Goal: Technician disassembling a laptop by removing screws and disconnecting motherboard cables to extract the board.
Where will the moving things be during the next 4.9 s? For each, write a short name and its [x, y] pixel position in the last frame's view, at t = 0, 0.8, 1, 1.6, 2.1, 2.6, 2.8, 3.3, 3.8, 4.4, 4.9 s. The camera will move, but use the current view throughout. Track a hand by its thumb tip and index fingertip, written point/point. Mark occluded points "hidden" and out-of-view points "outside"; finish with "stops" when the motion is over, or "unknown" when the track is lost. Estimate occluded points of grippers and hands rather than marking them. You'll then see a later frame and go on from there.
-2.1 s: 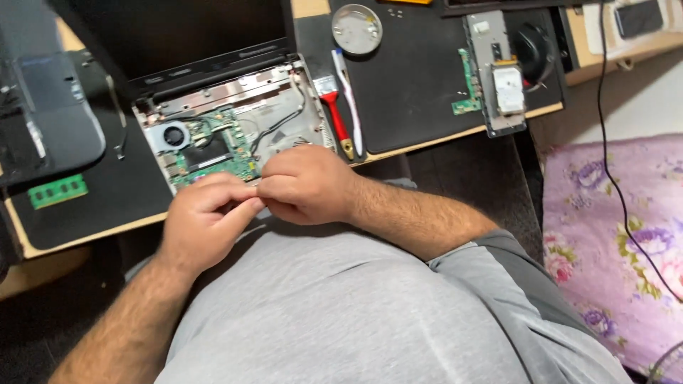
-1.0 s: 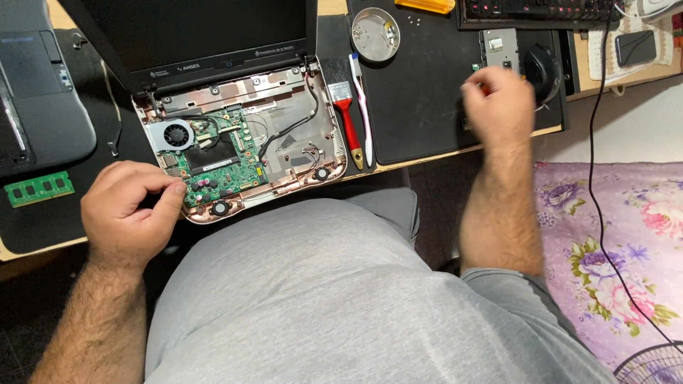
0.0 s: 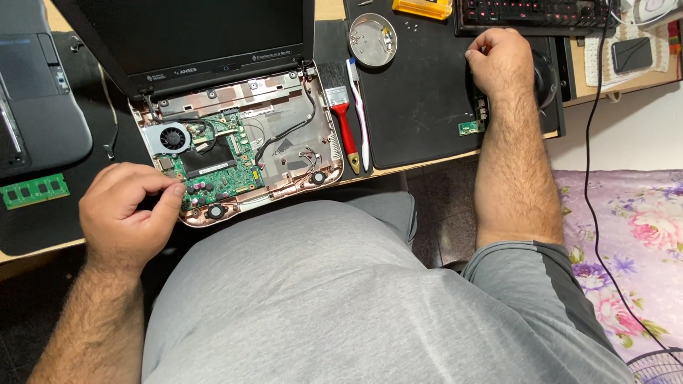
orange-handled screwdriver: hidden [490, 36] [348, 108] [180, 204] [181, 204] [174, 210] [164, 218] [161, 214] [161, 217] [165, 221] [164, 211]
left hand: [177, 177]/[175, 187] [165, 179]/[169, 176] [135, 192]/[159, 173] [167, 216]/[172, 206] [167, 214]/[175, 206] [179, 212]/[176, 204] [180, 212]/[175, 207] [174, 217]/[178, 203] [169, 218]/[178, 206] [180, 212]/[176, 205] [173, 219]/[178, 208]
right hand: [470, 54]/[472, 56] [490, 56]/[483, 16] [376, 112]/[361, 90] [179, 199]/[162, 197] [181, 201]/[162, 197] [170, 217]/[156, 204] [157, 224]/[139, 212] [164, 209]/[142, 205] [162, 215]/[143, 207] [161, 227]/[134, 216] [167, 204]/[139, 201]

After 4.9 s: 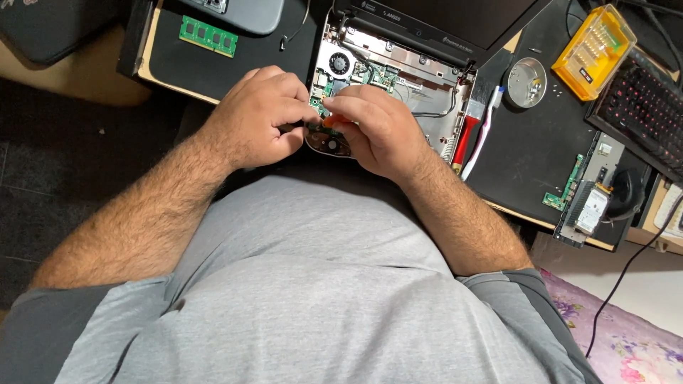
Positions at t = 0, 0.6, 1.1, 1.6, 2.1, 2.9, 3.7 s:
orange-handled screwdriver: [336, 121] [320, 130] [327, 126] [322, 128] hidden hidden [340, 130]
left hand: [301, 133]/[314, 127] [302, 132]/[311, 125] [303, 133]/[316, 124] [304, 133]/[310, 125] [330, 136]/[316, 127] [349, 131]/[311, 123] [342, 132]/[326, 130]
right hand: [340, 117]/[326, 101] [331, 130]/[312, 117] [336, 122]/[322, 111] [335, 128]/[314, 115] [327, 133]/[311, 114] [331, 134]/[319, 119] [336, 130]/[317, 116]

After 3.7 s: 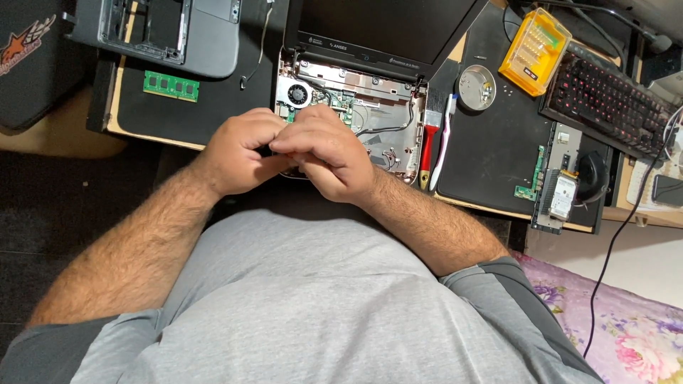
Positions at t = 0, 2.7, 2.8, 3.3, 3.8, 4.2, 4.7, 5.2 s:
orange-handled screwdriver: [296, 156] hidden hidden [288, 149] [293, 153] [298, 148] [304, 143] [313, 139]
left hand: [303, 156]/[288, 156] [326, 185]/[310, 154] [305, 174]/[290, 147] [291, 161]/[288, 152] [303, 157]/[288, 148] [307, 157]/[282, 145] [283, 161]/[286, 144] [289, 149]/[287, 150]
right hand: [292, 156]/[271, 146] [287, 157]/[280, 141] [290, 154]/[280, 136] [296, 147]/[276, 140] [294, 151]/[281, 144] [285, 150]/[274, 140] [311, 140]/[303, 131] [322, 139]/[312, 136]

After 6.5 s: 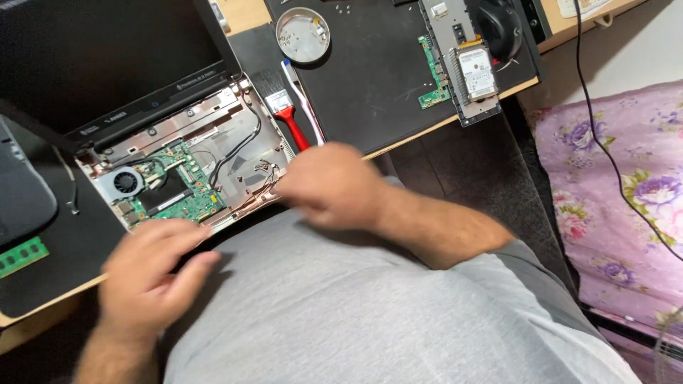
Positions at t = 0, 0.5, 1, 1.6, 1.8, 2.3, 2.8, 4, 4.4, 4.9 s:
orange-handled screwdriver: hidden hidden hidden [378, 11] [206, 100] [56, 156] [103, 132] [117, 124] [120, 112] [119, 100]
left hand: [211, 252]/[207, 234] [105, 226]/[106, 228] [121, 223]/[119, 226] [118, 226]/[109, 209] [127, 228]/[112, 203] [133, 230]/[105, 207] [133, 208]/[100, 176] [144, 175]/[130, 166] [133, 168]/[129, 172] [136, 170]/[134, 173]
right hand: [294, 195]/[280, 190] [428, 11]/[428, 12] [421, 1]/[420, 2] [382, 17]/outside [218, 104]/[205, 81] [53, 153]/[31, 148] [98, 134]/[91, 123] [108, 123]/[101, 115] [108, 106]/[104, 97] [104, 92]/[104, 88]

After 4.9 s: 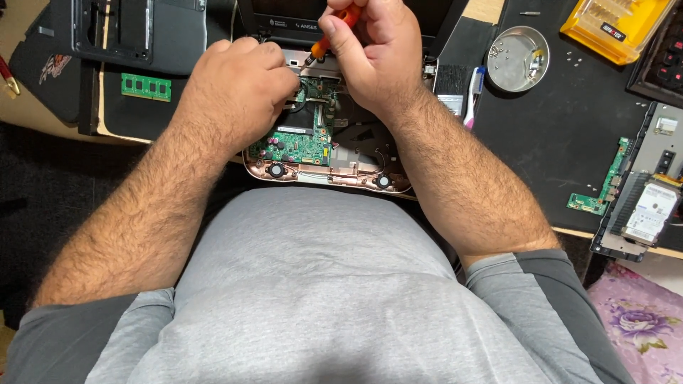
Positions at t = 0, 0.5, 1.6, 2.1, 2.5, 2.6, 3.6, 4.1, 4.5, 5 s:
orange-handled screwdriver: [334, 31] [336, 33] [327, 42] [331, 44] [314, 46] [306, 50] [261, 58] [242, 63] stops
left hand: [283, 89]/[279, 91] [283, 85]/[282, 78] [267, 102]/[279, 75] [279, 99]/[276, 90] [272, 80]/[269, 83] [273, 83]/[267, 83] [277, 80]/[269, 72] [274, 73]/[273, 67] [295, 72]/[272, 62] [282, 80]/[265, 68]
right hand: [329, 17]/[332, 12] [329, 20]/[332, 16] [315, 33]/[318, 23] [319, 32]/[323, 25] [304, 42]/[306, 35] [298, 51]/[297, 38] [249, 63]/[245, 38] [251, 47]/[221, 45] [242, 65]/[229, 47] [236, 76]/[228, 55]

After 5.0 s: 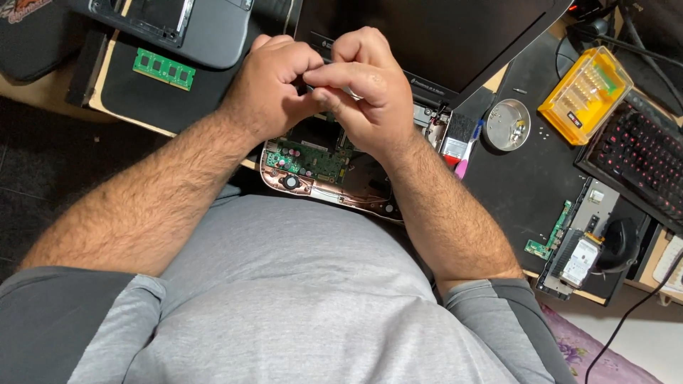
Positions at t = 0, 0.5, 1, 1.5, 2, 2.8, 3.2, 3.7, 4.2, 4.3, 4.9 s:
orange-handled screwdriver: [317, 82] [319, 84] [324, 76] [324, 77] [324, 81] [340, 75] [343, 76] [341, 79] [339, 80] [335, 83] [332, 86]
left hand: [338, 103]/[312, 85] [343, 95]/[318, 85] [332, 92]/[326, 78] [328, 93]/[321, 87] [336, 96]/[313, 91] [313, 93]/[305, 88] [306, 92]/[317, 88] stops
right hand: [317, 94]/[308, 72] [322, 84]/[310, 66] [330, 75]/[312, 59] [335, 74]/[312, 59] [331, 79]/[310, 63] [351, 81]/[327, 50] [343, 72]/[334, 51] [339, 73]/[330, 54] [340, 72]/[331, 58] [336, 73]/[327, 61] [343, 75]/[327, 76]

